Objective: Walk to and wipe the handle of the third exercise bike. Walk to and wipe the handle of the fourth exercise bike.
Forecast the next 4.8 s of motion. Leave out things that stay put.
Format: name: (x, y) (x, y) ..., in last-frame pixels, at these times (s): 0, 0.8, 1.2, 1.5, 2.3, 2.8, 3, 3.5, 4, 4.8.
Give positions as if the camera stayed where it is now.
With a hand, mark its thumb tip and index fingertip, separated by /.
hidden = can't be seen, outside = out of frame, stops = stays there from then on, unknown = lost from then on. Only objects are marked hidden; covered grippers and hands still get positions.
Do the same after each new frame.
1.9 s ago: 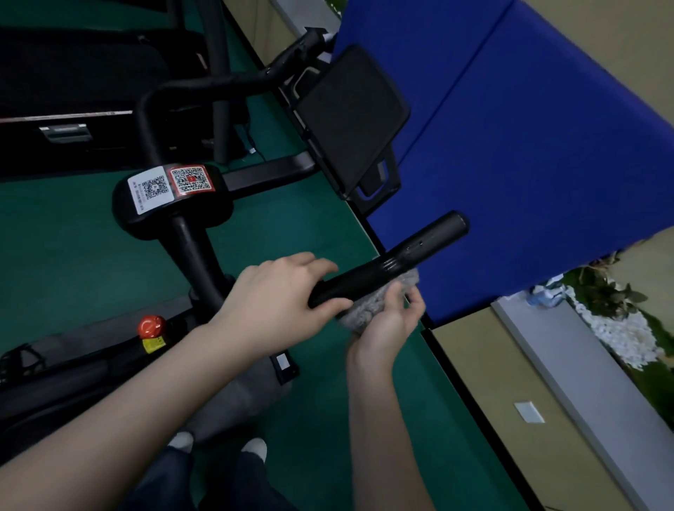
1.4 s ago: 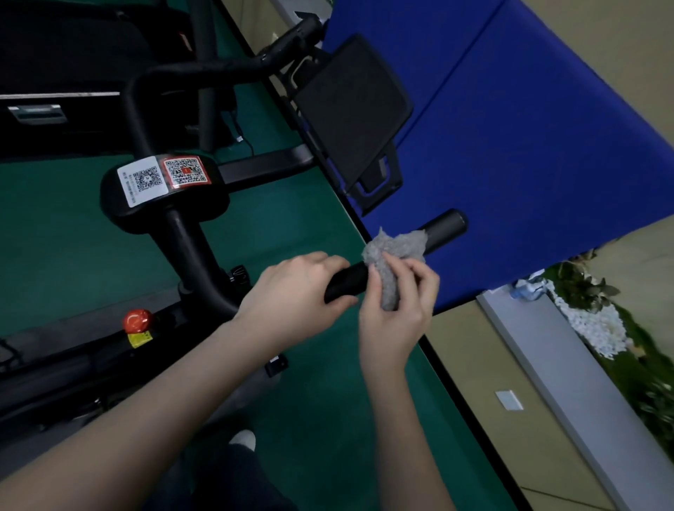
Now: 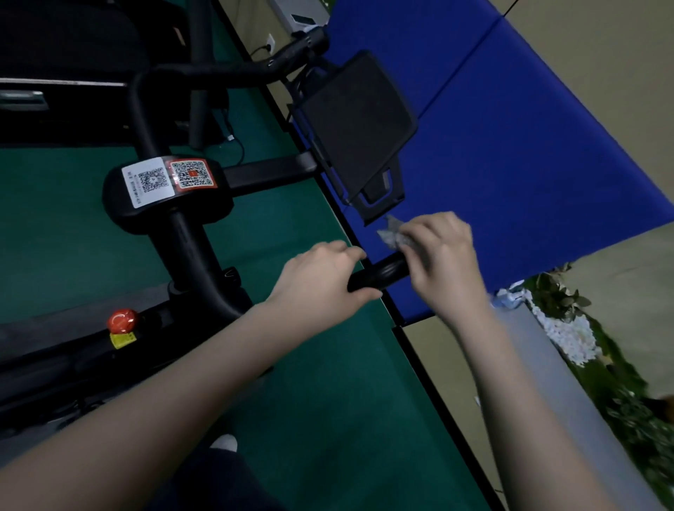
gray cleaning cloth: (400, 237) (454, 224) (447, 251) (421, 272) (397, 327) (448, 448) (477, 488) outside (569, 481) (530, 276)
left hand: (382, 287)/(366, 248) (400, 277)/(388, 258) (399, 277)/(388, 259) (391, 279)/(388, 255) (371, 292)/(371, 265) (399, 376)/(410, 347) (416, 413)/(423, 379) outside/(466, 472) (490, 435)/(481, 393) (470, 280)/(450, 260)
right hand: (406, 239)/(406, 233) (468, 223)/(461, 212) (463, 244)/(456, 234) (436, 259)/(427, 245) (404, 316)/(394, 312) (452, 438)/(466, 434) (481, 482)/(490, 472) outside (567, 478)/(569, 467) (529, 274)/(526, 267)

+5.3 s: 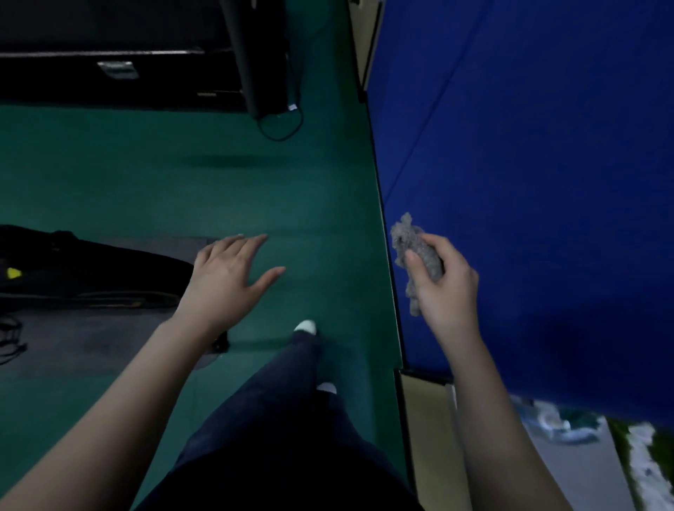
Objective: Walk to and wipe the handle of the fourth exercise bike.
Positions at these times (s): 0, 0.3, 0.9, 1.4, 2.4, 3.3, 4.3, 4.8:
gray cleaning cloth: (415, 254) (368, 153) (284, 27) outside outside outside outside outside
left hand: (280, 267)/(262, 233) (274, 190)/(253, 168) (223, 82)/(195, 77) (201, 25)/(171, 33) (55, 6)/(26, 25) outside outside outside
right hand: (411, 252)/(416, 237) (363, 151)/(364, 140) (280, 27)/(276, 20) outside outside outside outside outside

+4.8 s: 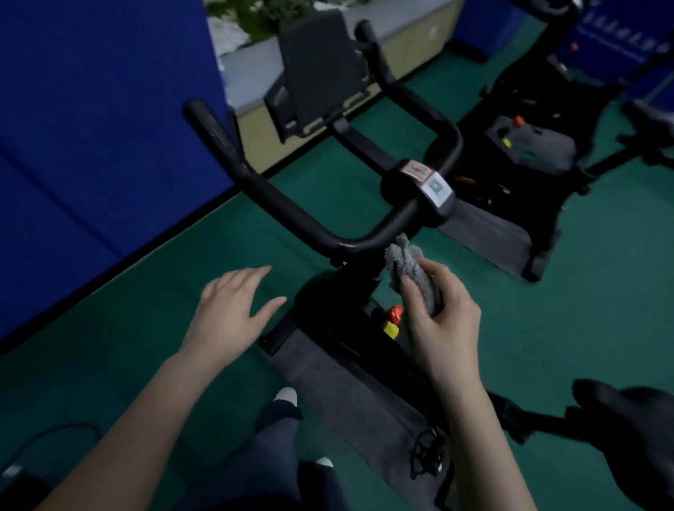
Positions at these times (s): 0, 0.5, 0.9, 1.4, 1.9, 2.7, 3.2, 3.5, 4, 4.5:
gray cleaning cloth: (409, 274) (308, 157) (188, 80) (211, 109) (221, 126) (186, 109) (200, 146) (207, 160) (186, 135) (237, 142)
left hand: (283, 296)/(268, 262) (234, 184)/(211, 154) (236, 166)/(207, 138) (235, 175)/(202, 143) (235, 175)/(203, 144) (237, 179)/(225, 163) (236, 168)/(232, 163) (236, 166)/(226, 159) (235, 169)/(231, 163) (237, 175)/(233, 165)
right hand: (404, 279)/(407, 265) (302, 157)/(304, 143) (196, 84)/(187, 66) (209, 103)/(205, 115) (214, 105)/(207, 123) (195, 123)/(183, 107) (202, 150)/(189, 154) (204, 164)/(202, 172) (193, 139)/(183, 136) (245, 148)/(242, 138)

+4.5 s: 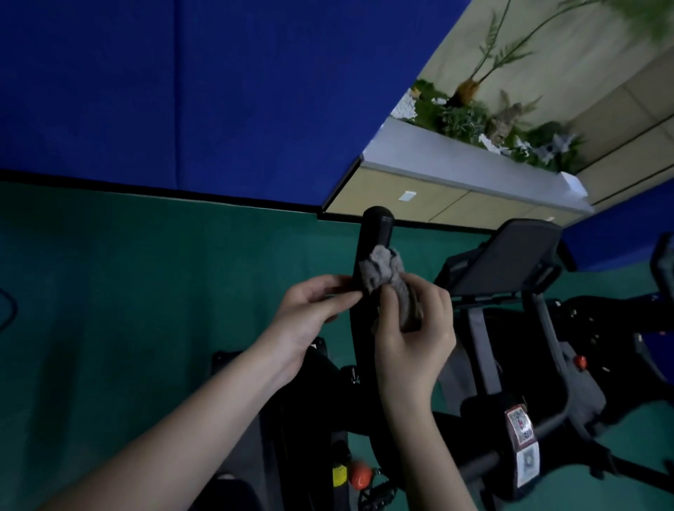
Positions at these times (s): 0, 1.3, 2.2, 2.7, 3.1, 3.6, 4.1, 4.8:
gray cleaning cloth: (388, 278) (387, 279) (377, 325) (379, 302) (378, 329) (387, 350) (361, 346) (315, 336)
left hand: (358, 296)/(360, 281) (358, 298)/(356, 285) (367, 274)/(368, 261) (369, 273)/(370, 260) (356, 283)/(346, 256) (371, 303)/(367, 294) (370, 297)/(365, 291) (369, 290)/(369, 287)
right hand: (391, 290)/(396, 279) (382, 274)/(385, 265) (363, 347)/(372, 336) (380, 289)/(374, 283) (377, 292)/(369, 299) (386, 354)/(393, 357) (349, 336)/(364, 346) (334, 334)/(329, 335)

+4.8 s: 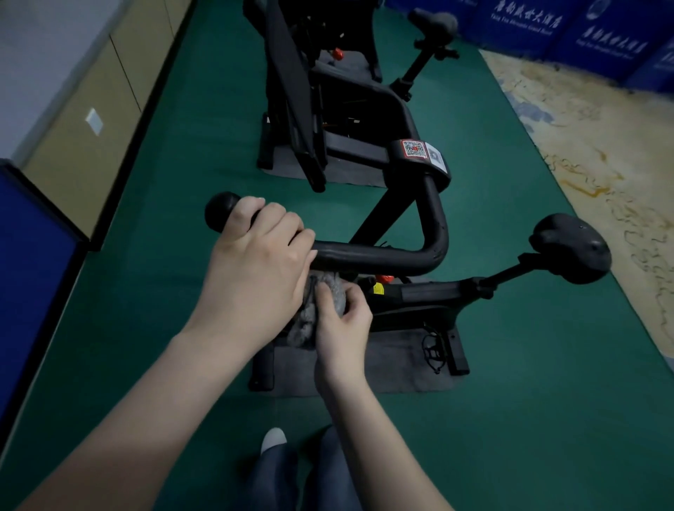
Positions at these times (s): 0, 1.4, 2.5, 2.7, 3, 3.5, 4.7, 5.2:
gray cleaning cloth: (316, 303) (399, 291) (381, 242) (396, 241) (404, 255) (421, 244) (453, 237) (448, 262)
left hand: (303, 243)/(290, 238) (307, 232)/(296, 236) (309, 235)/(296, 241) (342, 244)/(329, 241) (386, 264)/(357, 248) (397, 260)/(364, 249) (394, 260)/(364, 247) (391, 261)/(361, 245)
right hand: (318, 284)/(318, 289) (390, 277)/(408, 285) (370, 240)/(366, 238) (388, 234)/(385, 242) (374, 237)/(373, 246) (407, 242)/(399, 244) (448, 260)/(465, 231) (437, 266)/(475, 246)

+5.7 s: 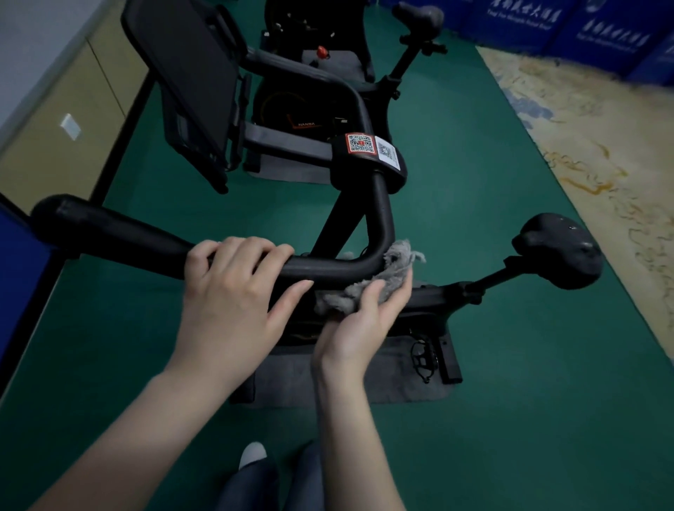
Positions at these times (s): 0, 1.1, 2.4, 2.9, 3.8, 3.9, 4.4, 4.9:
gray cleaning cloth: (379, 280) (393, 207) (366, 223) (360, 207) (389, 185) (389, 182) (393, 220) (391, 233)
left hand: (302, 277)/(279, 254) (372, 272)/(337, 256) (381, 267)/(346, 263) (378, 263)/(346, 260) (402, 229)/(369, 222) (402, 229)/(371, 222) (400, 231)/(371, 221) (396, 232)/(371, 219)
right hand: (371, 283)/(404, 261) (397, 222)/(391, 196) (356, 235)/(346, 227) (349, 212)/(341, 208) (395, 199)/(394, 182) (395, 198)/(396, 182) (392, 227)/(396, 209) (379, 234)/(389, 219)

